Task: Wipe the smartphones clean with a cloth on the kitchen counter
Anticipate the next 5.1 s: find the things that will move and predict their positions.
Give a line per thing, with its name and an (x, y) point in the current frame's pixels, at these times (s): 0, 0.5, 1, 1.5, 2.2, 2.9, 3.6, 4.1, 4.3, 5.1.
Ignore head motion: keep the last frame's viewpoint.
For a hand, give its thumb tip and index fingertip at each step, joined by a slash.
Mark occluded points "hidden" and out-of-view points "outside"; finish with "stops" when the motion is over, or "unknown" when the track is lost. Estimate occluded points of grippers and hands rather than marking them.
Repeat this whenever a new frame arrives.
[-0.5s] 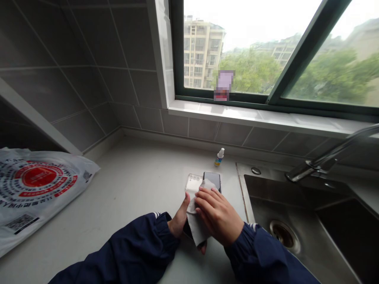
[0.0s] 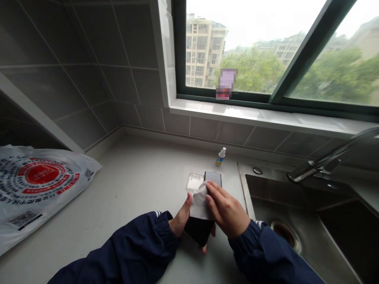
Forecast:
light grey cleaning cloth: (202, 204) (206, 200) (208, 198) (208, 198) (215, 197) (210, 198) (216, 194) (210, 198) (215, 195) (206, 198)
right hand: (210, 197)/(205, 185) (216, 193)/(212, 188) (216, 193)/(214, 188) (212, 209)/(210, 183) (221, 200)/(213, 188) (212, 216)/(209, 183) (219, 204)/(212, 186) (212, 217)/(208, 183) (218, 207)/(211, 185) (213, 192)/(207, 186)

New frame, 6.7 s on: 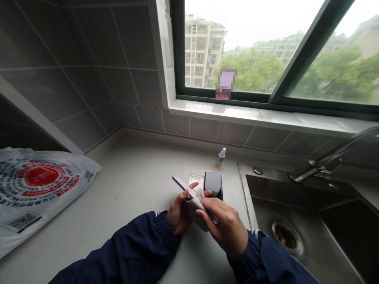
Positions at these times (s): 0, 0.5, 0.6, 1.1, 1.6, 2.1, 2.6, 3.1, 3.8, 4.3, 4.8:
lilac smartphone: (193, 198) (193, 201) (193, 202) (196, 208) (199, 216) (200, 220) (198, 219) (197, 215) (197, 219) stops
left hand: (188, 190)/(197, 184) (189, 192)/(200, 185) (190, 192)/(201, 185) (195, 201)/(210, 191) (204, 229)/(223, 211) (203, 244)/(207, 253) (199, 215)/(221, 237) (195, 197)/(212, 227) (195, 207)/(211, 217) (205, 229)/(216, 244) (205, 226)/(214, 239)
right hand: (202, 212)/(195, 202) (196, 217)/(192, 195) (197, 215)/(192, 194) (199, 211)/(196, 191) (200, 207)/(201, 186) (202, 205)/(205, 184) (211, 193)/(207, 187) (208, 200)/(206, 185) (198, 218)/(187, 209) (213, 196)/(206, 189) (207, 199)/(204, 189)

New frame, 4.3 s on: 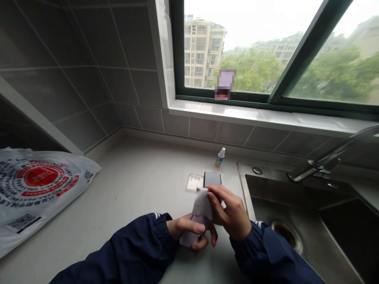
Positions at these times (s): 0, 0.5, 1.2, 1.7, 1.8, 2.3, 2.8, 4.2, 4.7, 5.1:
lilac smartphone: (196, 221) (196, 219) (200, 224) (200, 223) (200, 223) (200, 223) (202, 221) (199, 214) (197, 210) (195, 208)
light grey cleaning cloth: (203, 205) (201, 204) (208, 201) (206, 199) (208, 199) (205, 199) (211, 200) (211, 199) (211, 201) (207, 200)
left hand: (204, 229)/(215, 244) (204, 226)/(213, 238) (211, 238)/(216, 241) (211, 236)/(217, 240) (212, 237)/(217, 241) (211, 232)/(215, 240) (212, 234)/(216, 240) (198, 199)/(214, 229) (187, 191)/(219, 212) (184, 189)/(217, 212)
right hand: (212, 196)/(205, 189) (206, 199)/(204, 189) (211, 191)/(212, 204) (202, 201)/(207, 201) (204, 197)/(209, 203) (200, 204)/(207, 202) (209, 190)/(209, 201) (215, 201)/(208, 194) (215, 207)/(207, 201) (210, 216)/(207, 197)

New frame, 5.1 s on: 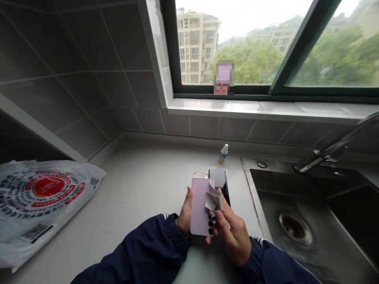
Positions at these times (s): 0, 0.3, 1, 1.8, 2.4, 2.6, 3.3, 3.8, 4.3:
lilac smartphone: (203, 207) (206, 218) (199, 219) (204, 219) (208, 222) (209, 221) (206, 216) (206, 216) (210, 228)
light grey cleaning cloth: (213, 200) (217, 205) (212, 214) (217, 216) (214, 230) (213, 227) (207, 231) (210, 226) (213, 216)
left hand: (189, 189)/(225, 210) (195, 194)/(226, 237) (198, 192)/(211, 235) (199, 193)/(225, 233) (203, 194)/(228, 213) (199, 194)/(226, 210) (195, 192)/(221, 212) (195, 191)/(222, 207) (201, 196)/(231, 236)
right hand: (218, 215)/(214, 196) (225, 212)/(225, 190) (225, 243)/(214, 204) (229, 243)/(215, 212) (212, 245)/(203, 216) (213, 240)/(205, 214) (202, 274)/(195, 245) (207, 255)/(199, 229) (218, 225)/(213, 203)

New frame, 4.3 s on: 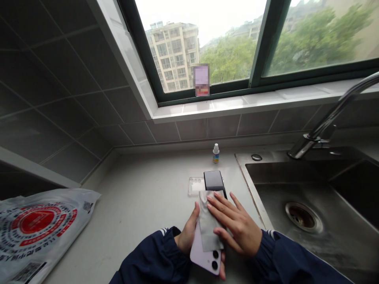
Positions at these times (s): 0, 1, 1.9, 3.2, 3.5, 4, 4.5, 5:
lilac smartphone: (208, 234) (210, 240) (210, 239) hidden (206, 233) (202, 221) (202, 220) (208, 233)
light grey cleaning cloth: (210, 221) (211, 229) (212, 223) (211, 227) (207, 241) (203, 238) (204, 236) (205, 224)
left hand: (196, 202)/(229, 239) (205, 209)/(220, 207) (207, 207)/(227, 213) unknown
right hand: (216, 229)/(208, 207) (210, 242)/(203, 213) (213, 230)/(205, 209) (216, 229)/(205, 212) (208, 265)/(195, 238) (202, 274)/(192, 250) (205, 262)/(194, 242) (212, 233)/(205, 209)

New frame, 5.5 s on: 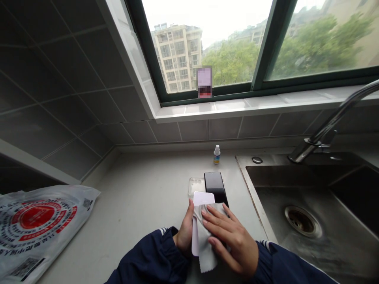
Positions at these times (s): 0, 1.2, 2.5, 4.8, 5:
lilac smartphone: (204, 224) (207, 239) (209, 242) hidden (200, 223)
light grey cleaning cloth: (208, 235) (208, 230) (209, 223) (216, 229) (218, 231)
left hand: (193, 199)/(219, 205) (200, 209)/(222, 212) (199, 209)/(231, 249) unknown
right hand: (213, 239)/(201, 223) (215, 232)/(207, 212) (217, 226)/(210, 206) (224, 222)/(210, 213) (227, 221)/(214, 215)

